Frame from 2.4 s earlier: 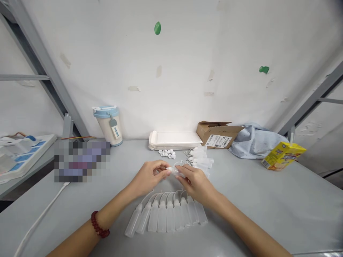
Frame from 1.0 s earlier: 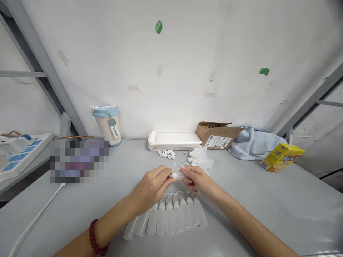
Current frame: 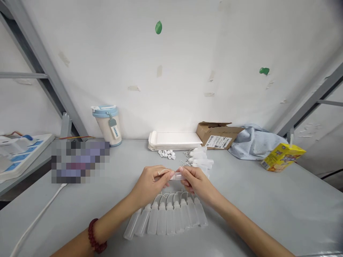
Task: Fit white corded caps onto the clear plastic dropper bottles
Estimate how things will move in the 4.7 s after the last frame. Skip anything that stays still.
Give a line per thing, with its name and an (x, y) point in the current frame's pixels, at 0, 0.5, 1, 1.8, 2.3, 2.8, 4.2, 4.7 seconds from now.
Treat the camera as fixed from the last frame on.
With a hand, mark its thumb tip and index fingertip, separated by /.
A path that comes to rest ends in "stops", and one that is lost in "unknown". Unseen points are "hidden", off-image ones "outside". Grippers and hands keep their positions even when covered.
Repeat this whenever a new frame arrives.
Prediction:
left hand: (173, 172)/(173, 185) (173, 170)/(173, 178) (175, 174)/(176, 179) (176, 171)/(171, 189) (177, 177)/(172, 192) (177, 174)/(173, 190) (178, 172)/(171, 190) (178, 175)/(174, 190)
right hand: (179, 167)/(183, 181) (180, 168)/(174, 175) (179, 174)/(179, 175) (178, 178)/(180, 175) (178, 173)/(181, 178) (178, 174)/(179, 176) (177, 175)/(182, 187) (180, 170)/(188, 185)

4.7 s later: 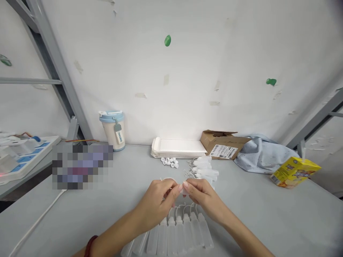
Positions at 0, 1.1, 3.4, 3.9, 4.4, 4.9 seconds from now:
clear plastic dropper bottle: (185, 188) (188, 188) (205, 178) hidden hidden hidden
clear plastic dropper bottle: (205, 232) (205, 232) (205, 232) (204, 222) (208, 204) (198, 184)
right hand: (184, 182)/(191, 199) (186, 179)/(199, 195) (207, 186)/(210, 192) (210, 228)/(225, 238) (210, 206)/(217, 208) (196, 185)/(201, 191)

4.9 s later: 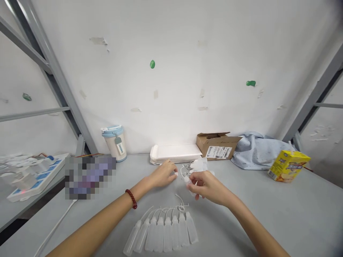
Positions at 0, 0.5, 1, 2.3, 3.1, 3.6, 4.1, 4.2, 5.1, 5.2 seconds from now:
clear plastic dropper bottle: (191, 185) (178, 190) (177, 191) (177, 192) (180, 191) (180, 189) (178, 193) (178, 192) (179, 189) (178, 188)
small white cap: (176, 173) (169, 181) (168, 186) (170, 191) (171, 190) (171, 189) (171, 192) (171, 191) (173, 188) (172, 188)
left hand: (176, 175)/(177, 175) (169, 183)/(173, 182) (166, 185)/(170, 186) (172, 189)/(169, 197) (171, 188)/(169, 201) (172, 189)/(170, 202) (173, 191)/(166, 205) (173, 190)/(167, 203) (173, 189)/(175, 194) (172, 187)/(175, 193)
right hand: (189, 185)/(193, 190) (177, 191)/(176, 194) (175, 190)/(174, 196) (179, 183)/(180, 190) (173, 190)/(181, 194) (175, 184)/(181, 192) (176, 183)/(186, 197) (175, 183)/(184, 196) (178, 179)/(187, 193) (178, 181)/(183, 193)

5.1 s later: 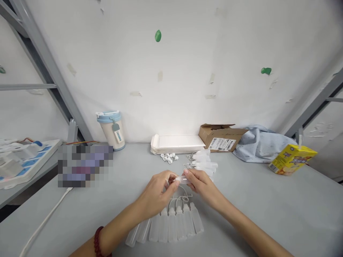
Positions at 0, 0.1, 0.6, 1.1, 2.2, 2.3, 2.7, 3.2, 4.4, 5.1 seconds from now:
clear plastic dropper bottle: (184, 180) (183, 179) (186, 183) (205, 158) hidden hidden hidden hidden hidden hidden
clear plastic dropper bottle: (197, 219) (197, 219) (197, 219) (197, 219) (200, 210) (203, 209) (190, 191) (185, 187) (187, 183) (184, 180)
left hand: (178, 181)/(180, 185) (178, 178)/(180, 184) (180, 185)/(171, 198) (177, 202)/(192, 207) (176, 184)/(180, 188) (176, 185)/(179, 189) (176, 184)/(179, 187) (176, 181)/(180, 181) (172, 190)/(185, 187) (170, 180)/(180, 179)
right hand: (184, 169)/(193, 184) (184, 171)/(188, 184) (185, 171)/(189, 185) (204, 155)/(203, 155) (201, 205)/(218, 217) (202, 205)/(217, 215) (188, 191)/(197, 195) (182, 189)/(186, 192) (183, 181)/(186, 180) (180, 184)/(178, 174)

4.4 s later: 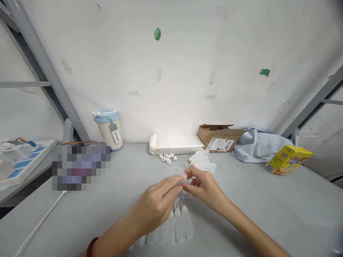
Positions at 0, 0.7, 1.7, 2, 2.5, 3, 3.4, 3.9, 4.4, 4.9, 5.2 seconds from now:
clear plastic dropper bottle: (186, 185) (183, 181) (184, 180) (181, 183) (182, 186) (182, 184) (184, 188) (183, 182) (183, 179) stops
small white cap: hidden hidden (171, 169) (174, 174) (177, 175) (174, 175) (177, 181) (176, 178) stops
left hand: (171, 192)/(184, 189) (169, 182)/(179, 181) (173, 169)/(173, 172) (177, 172)/(179, 177) (178, 173)/(181, 180) (176, 176)/(178, 172) (179, 179)/(180, 180) (179, 178)/(179, 180) (178, 175)/(179, 178) (177, 174)/(175, 185) (178, 175)/(177, 187)
right hand: (182, 183)/(185, 182) (179, 185)/(177, 175) (181, 179)/(181, 175) (179, 186)/(176, 179) (180, 181)/(177, 184) (182, 178)/(180, 179) (182, 179)/(183, 181) (180, 179)/(179, 179) (184, 172)/(185, 177) (185, 170)/(188, 177) (186, 169)/(189, 176)

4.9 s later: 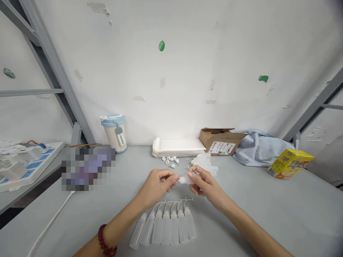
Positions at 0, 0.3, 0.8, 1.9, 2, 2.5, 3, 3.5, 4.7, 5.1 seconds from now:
clear plastic dropper bottle: (186, 180) (187, 179) (190, 178) (190, 181) (190, 179) (190, 181) (189, 183) (189, 183) (204, 166) hidden
small white cap: (178, 179) (179, 180) (180, 181) (182, 182) (182, 181) (183, 184) (183, 185) (184, 185) hidden hidden
left hand: (180, 176)/(179, 186) (181, 177)/(180, 189) (182, 177)/(180, 192) (183, 184)/(182, 192) (185, 183)/(182, 196) (183, 186)/(180, 196) (182, 189)/(179, 196) (187, 184)/(180, 200) (170, 173)/(177, 174) (171, 178)/(172, 176)
right hand: (188, 172)/(191, 179) (189, 171)/(191, 178) (186, 181)/(184, 178) (188, 178)/(186, 184) (188, 179)/(187, 183) (188, 176)/(190, 186) (185, 177)/(194, 188) (185, 177)/(195, 188) (206, 166)/(200, 163) (200, 187)/(197, 191)

